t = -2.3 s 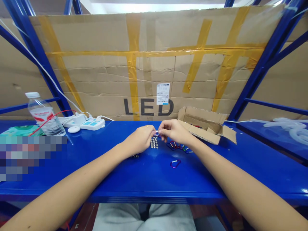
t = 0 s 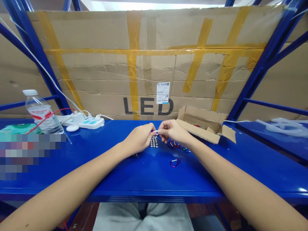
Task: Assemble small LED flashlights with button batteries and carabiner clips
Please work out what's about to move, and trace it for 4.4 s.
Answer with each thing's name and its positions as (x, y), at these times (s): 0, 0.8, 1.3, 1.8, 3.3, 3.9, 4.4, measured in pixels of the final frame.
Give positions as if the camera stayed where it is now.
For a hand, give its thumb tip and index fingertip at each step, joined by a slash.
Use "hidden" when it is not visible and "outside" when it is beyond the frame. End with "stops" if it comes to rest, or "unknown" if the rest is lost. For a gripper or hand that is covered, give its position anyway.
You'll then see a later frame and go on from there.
purple flashlight body: (154, 132) (156, 132) (151, 127) (134, 117) (150, 125) (152, 129) (154, 127)
small silver end cap: (158, 132) (159, 130) (160, 124) hidden hidden hidden hidden
left hand: (154, 132)/(154, 134) (155, 130)/(154, 135) (155, 127)/(156, 125) (142, 115)/(141, 114) (154, 125)/(156, 127) (156, 131)/(156, 131) (153, 125)/(153, 131)
right hand: (154, 132)/(160, 133) (158, 130)/(162, 131) (160, 125)/(164, 126) (195, 119)/(194, 119) (159, 122)/(161, 122) (156, 128)/(161, 131) (155, 127)/(161, 130)

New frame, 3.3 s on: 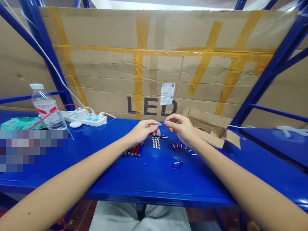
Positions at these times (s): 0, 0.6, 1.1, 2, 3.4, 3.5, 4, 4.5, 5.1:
purple flashlight body: (155, 125) (156, 130) (159, 128) (158, 128) (139, 120) (136, 119) (131, 118) (142, 126) (157, 131)
small silver end cap: hidden hidden hidden hidden (137, 135) (137, 135) (147, 128) (157, 120) (161, 128)
left hand: (159, 126)/(161, 128) (160, 132)/(161, 132) (158, 126)/(158, 132) (157, 127)/(158, 131) (143, 117)/(144, 117) (141, 115)/(140, 116) (136, 112)/(136, 114) (149, 116)/(149, 120) (161, 128)/(158, 134)
right hand: (165, 123)/(166, 123) (161, 129)/(166, 132) (160, 127)/(166, 131) (160, 127)/(166, 131) (195, 118)/(203, 119) (192, 119)/(199, 121) (137, 135)/(137, 135) (159, 122)/(156, 122) (166, 129)/(156, 130)

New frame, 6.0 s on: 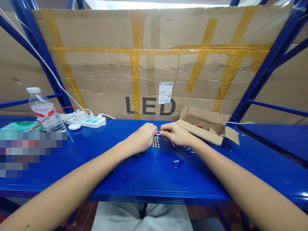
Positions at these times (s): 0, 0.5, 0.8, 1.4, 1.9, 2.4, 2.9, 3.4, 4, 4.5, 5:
purple flashlight body: (157, 133) (158, 133) (157, 132) (145, 125) (144, 125) (157, 143) (159, 151) (155, 153) stops
small open cardboard box: (205, 126) (205, 126) (205, 126) (205, 126) (205, 126) (203, 126) (203, 126) (203, 124) (184, 118) (180, 119) (177, 118)
small silver end cap: (159, 133) (160, 133) (160, 132) (171, 119) (172, 118) hidden hidden hidden hidden hidden hidden
left hand: (157, 131)/(157, 135) (157, 131)/(159, 132) (156, 130)/(158, 135) (139, 107)/(150, 119) (148, 118)/(150, 120) (164, 146)/(166, 146) (163, 154)/(164, 154) (161, 140)/(163, 143) (170, 115)/(174, 117) (169, 134)/(176, 119) (166, 122)/(169, 120)
right hand: (159, 133)/(165, 138) (159, 132)/(166, 137) (159, 133)/(165, 138) (168, 119)/(171, 125) (170, 118)/(174, 124) (198, 120)/(200, 126) (197, 125)/(202, 129) (203, 137)/(201, 134) (186, 136)/(181, 135) (181, 137)/(179, 141) (180, 136)/(179, 139)

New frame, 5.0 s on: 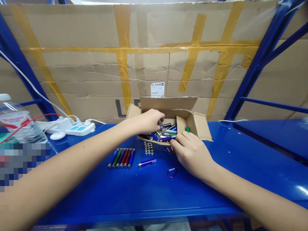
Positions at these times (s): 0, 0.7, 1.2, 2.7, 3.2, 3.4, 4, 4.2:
left hand: (158, 126)/(162, 124) (146, 138)/(147, 135) (161, 128)/(162, 129) (146, 135)/(147, 139) (149, 139)/(151, 142) (153, 137)/(153, 138) (155, 140)/(154, 136) (158, 139)/(155, 136)

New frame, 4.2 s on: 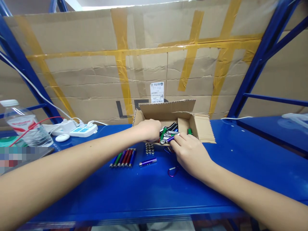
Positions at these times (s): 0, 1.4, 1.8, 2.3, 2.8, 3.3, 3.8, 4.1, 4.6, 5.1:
small open cardboard box: (169, 125) (167, 125) (168, 125) (168, 125) (168, 125) (167, 125) (167, 125) (169, 125) (169, 125) (203, 121)
left hand: (158, 139)/(155, 136) (155, 142)/(154, 141) (154, 135)/(156, 137) (152, 135)/(152, 136) (157, 142)/(152, 141) (154, 132)/(157, 130) (156, 139)/(156, 138) (159, 140)/(159, 135) (163, 143)/(157, 136) (142, 126)/(137, 128)
right hand: (175, 143)/(173, 145) (176, 142)/(172, 143) (175, 142)/(172, 144) (176, 141)/(173, 144) (174, 143)/(171, 144) (174, 143)/(171, 145) (174, 143)/(171, 145) (174, 142)/(172, 145) (175, 143)/(172, 145) (202, 132)/(201, 132)

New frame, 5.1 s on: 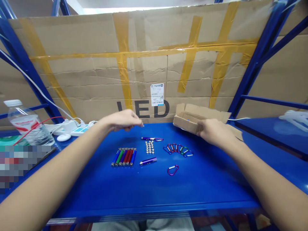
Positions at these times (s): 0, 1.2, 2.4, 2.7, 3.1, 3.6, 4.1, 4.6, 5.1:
purple flashlight body: (148, 161) (148, 161) (151, 151) (149, 139) (151, 139) (153, 139) (152, 137) (153, 138) (153, 139)
small open cardboard box: (201, 122) (207, 131) stops
small silver end cap: (143, 126) (138, 140) (157, 135) (156, 138) (155, 139) stops
left hand: (143, 126)/(138, 128) (137, 141)/(137, 142) (154, 155)/(153, 155) (152, 143)/(154, 143) (153, 142)/(152, 141) (152, 137)/(152, 144) (153, 138)/(154, 140) (152, 140)/(152, 141) (151, 138)/(152, 142)
right hand: (201, 132)/(199, 132) (155, 142)/(152, 144) (159, 135)/(160, 137) (159, 138)/(159, 139) (157, 138)/(158, 141) (154, 139)/(156, 141) stops

